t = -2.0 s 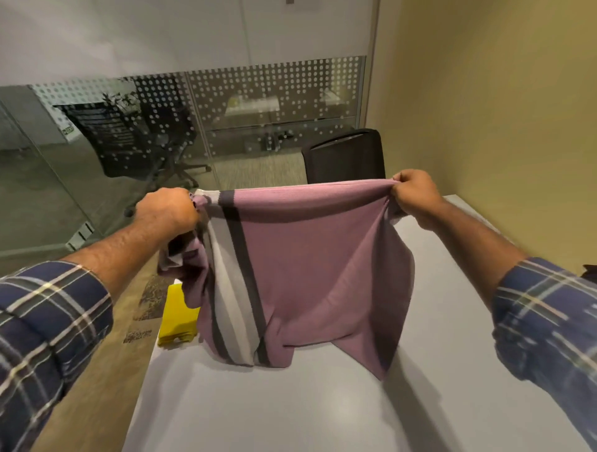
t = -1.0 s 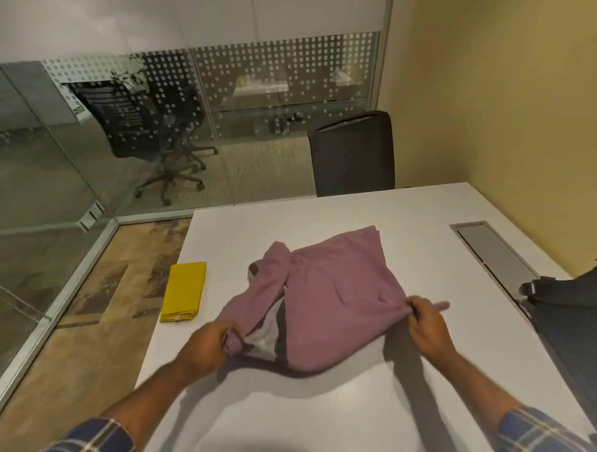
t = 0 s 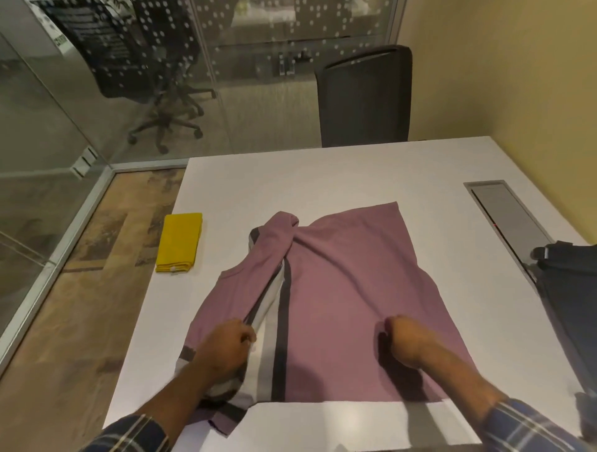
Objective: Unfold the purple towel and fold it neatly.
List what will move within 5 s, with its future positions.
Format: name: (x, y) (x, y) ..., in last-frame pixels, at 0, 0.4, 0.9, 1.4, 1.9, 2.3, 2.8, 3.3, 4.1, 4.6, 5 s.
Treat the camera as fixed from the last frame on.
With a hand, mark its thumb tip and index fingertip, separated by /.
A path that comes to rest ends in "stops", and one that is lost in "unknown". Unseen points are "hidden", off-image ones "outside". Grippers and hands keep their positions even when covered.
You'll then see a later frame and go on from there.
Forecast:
purple striped shirt: (322, 312) (322, 312) (330, 318) (335, 309) (318, 311) (313, 300) (327, 319) (320, 297) (322, 289) (315, 288) (303, 276)
left hand: (247, 340)/(255, 341) (273, 367)/(268, 324) (279, 343)/(274, 333) (269, 272)/(254, 271) (191, 295)/(186, 293) (246, 265)/(237, 255) (287, 246)/(289, 249) (223, 225)/(228, 226) (267, 284)/(253, 264) stops
right hand: (390, 335)/(388, 331) (374, 368)/(367, 333) (343, 314)/(345, 291) (323, 300)/(342, 272) (324, 303)/(344, 277) (326, 301)/(347, 276) (328, 292)/(345, 278) (342, 250)/(358, 234) (353, 247)/(372, 236) (270, 227)/(280, 218) (263, 175)/(260, 173)

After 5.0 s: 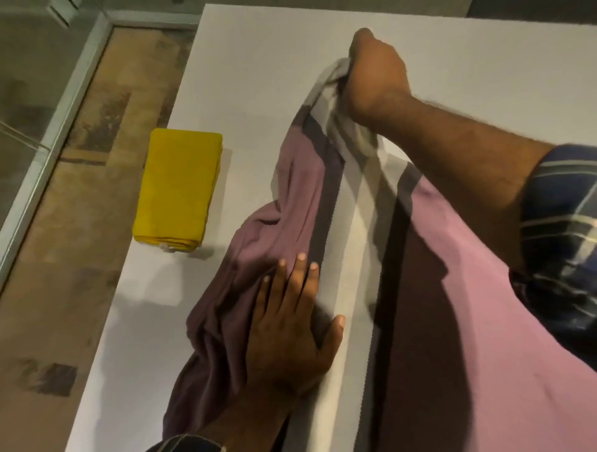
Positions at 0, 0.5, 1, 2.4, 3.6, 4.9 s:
left hand: (338, 317)/(312, 266) (337, 315)/(312, 267) (331, 307)/(308, 266) (337, 226)/(314, 187) (335, 225)/(322, 184) (469, 329)/(441, 273)
right hand: (362, 67)/(354, 62) (363, 198)/(365, 195) (353, 201)/(381, 160) (353, 202)/(381, 160) (529, 229)/(558, 214) (584, 363)/outside

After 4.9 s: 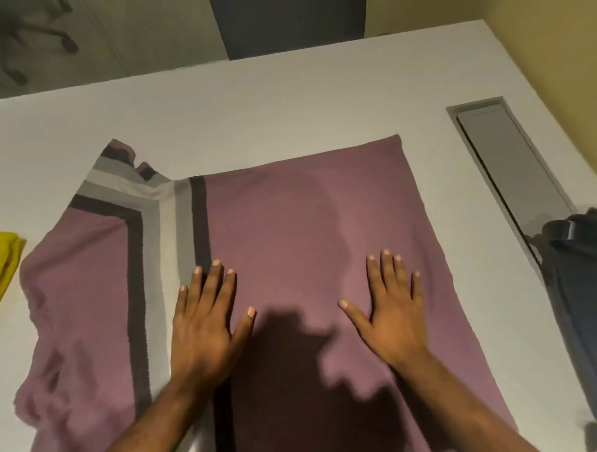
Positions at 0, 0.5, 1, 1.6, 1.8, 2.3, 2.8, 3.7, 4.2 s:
purple striped shirt: (266, 298) (266, 298) (266, 298) (266, 298) (266, 298) (279, 312) (266, 309) (250, 286) (247, 273)
left hand: (250, 308)/(228, 271) (220, 395)/(189, 356) outside/(101, 442) outside outside outside outside (43, 389)/(64, 383) (43, 361)/(50, 352)
right hand: (344, 299)/(372, 259) (387, 333)/(411, 287) (305, 412)/(328, 345) outside outside/(223, 427) outside/(276, 393) (362, 445)/(413, 428) (476, 329)/(482, 328) (436, 282)/(430, 275)

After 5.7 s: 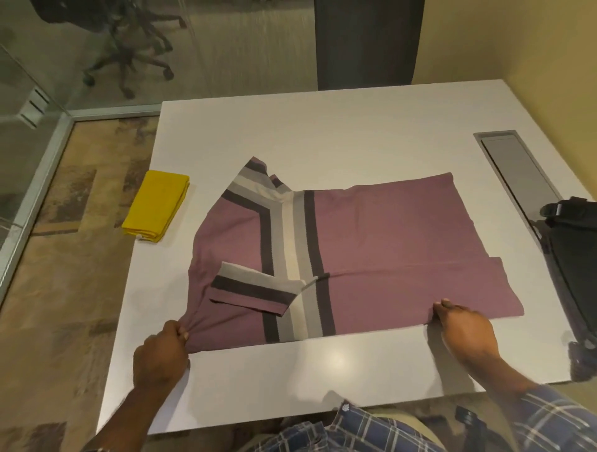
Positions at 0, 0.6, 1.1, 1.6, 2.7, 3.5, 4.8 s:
left hand: (182, 345)/(176, 340) (211, 308)/(215, 319) (226, 294)/(229, 304) (219, 262)/(230, 285) (237, 325)/(218, 288) (281, 290)/(272, 274) (274, 196)/(269, 165)
right hand: (447, 318)/(440, 320) (353, 293)/(355, 307) (279, 295)/(281, 293) (290, 304)/(291, 293) (302, 308)/(301, 305) (333, 284)/(337, 278) (425, 190)/(417, 178)

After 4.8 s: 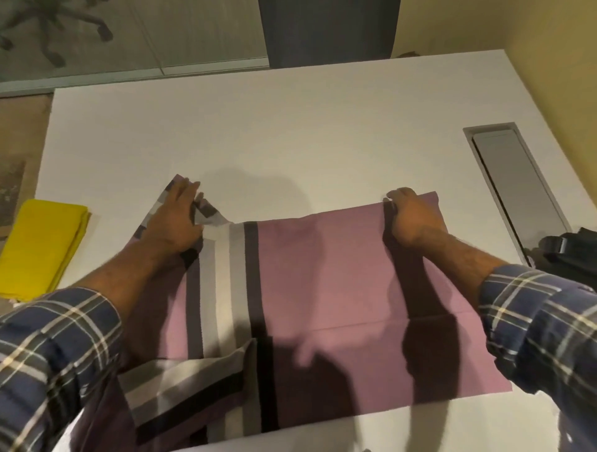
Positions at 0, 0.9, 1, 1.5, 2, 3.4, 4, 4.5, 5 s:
purple striped shirt: (294, 322) (291, 321) (289, 322) (288, 348) (295, 347) (299, 345) (289, 341) (289, 341) (357, 344)
left hand: (205, 229)/(197, 187) (147, 226)/(148, 226) (138, 235)/(143, 234) (124, 320)/(120, 325) (123, 355)/(119, 370) (120, 381)/(112, 390) (232, 345)/(220, 315) (397, 295)/(398, 283) (460, 276)/(444, 244)
right hand: (398, 216)/(390, 198) (409, 216)/(411, 218) (414, 226)/(416, 232) (430, 289)/(436, 275) (440, 310)/(443, 304) (440, 356)/(444, 348) (448, 354)/(461, 345) (490, 354)/(511, 356) (495, 369)/(515, 377)

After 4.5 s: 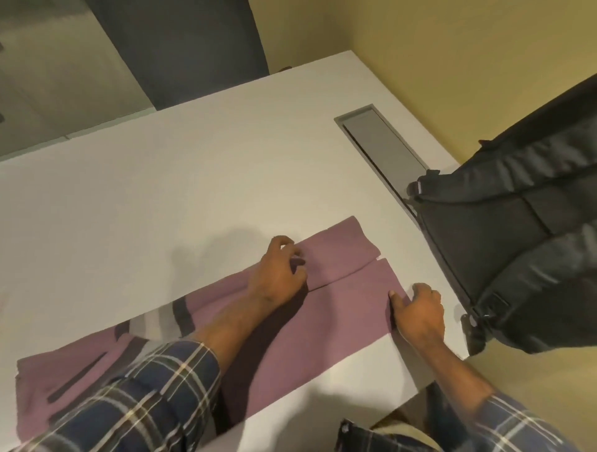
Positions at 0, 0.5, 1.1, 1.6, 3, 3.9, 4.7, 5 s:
purple striped shirt: (229, 336) (296, 325) (276, 336) (256, 346) (213, 349) (210, 351) (203, 364) (173, 374)
left hand: (301, 267)/(302, 258) (355, 236)/(340, 215) (306, 244)/(313, 241) (277, 251)/(287, 246) (299, 298)/(294, 282) (319, 327)/(306, 327) (298, 321)/(282, 308) (252, 324)/(272, 344)
right hand: (393, 291)/(412, 287) (402, 301)/(419, 302) (376, 330)/(369, 294) (335, 352)/(327, 312) (336, 317)/(335, 296) (350, 327)/(343, 302) (324, 336)/(315, 286) (252, 394)/(240, 359)

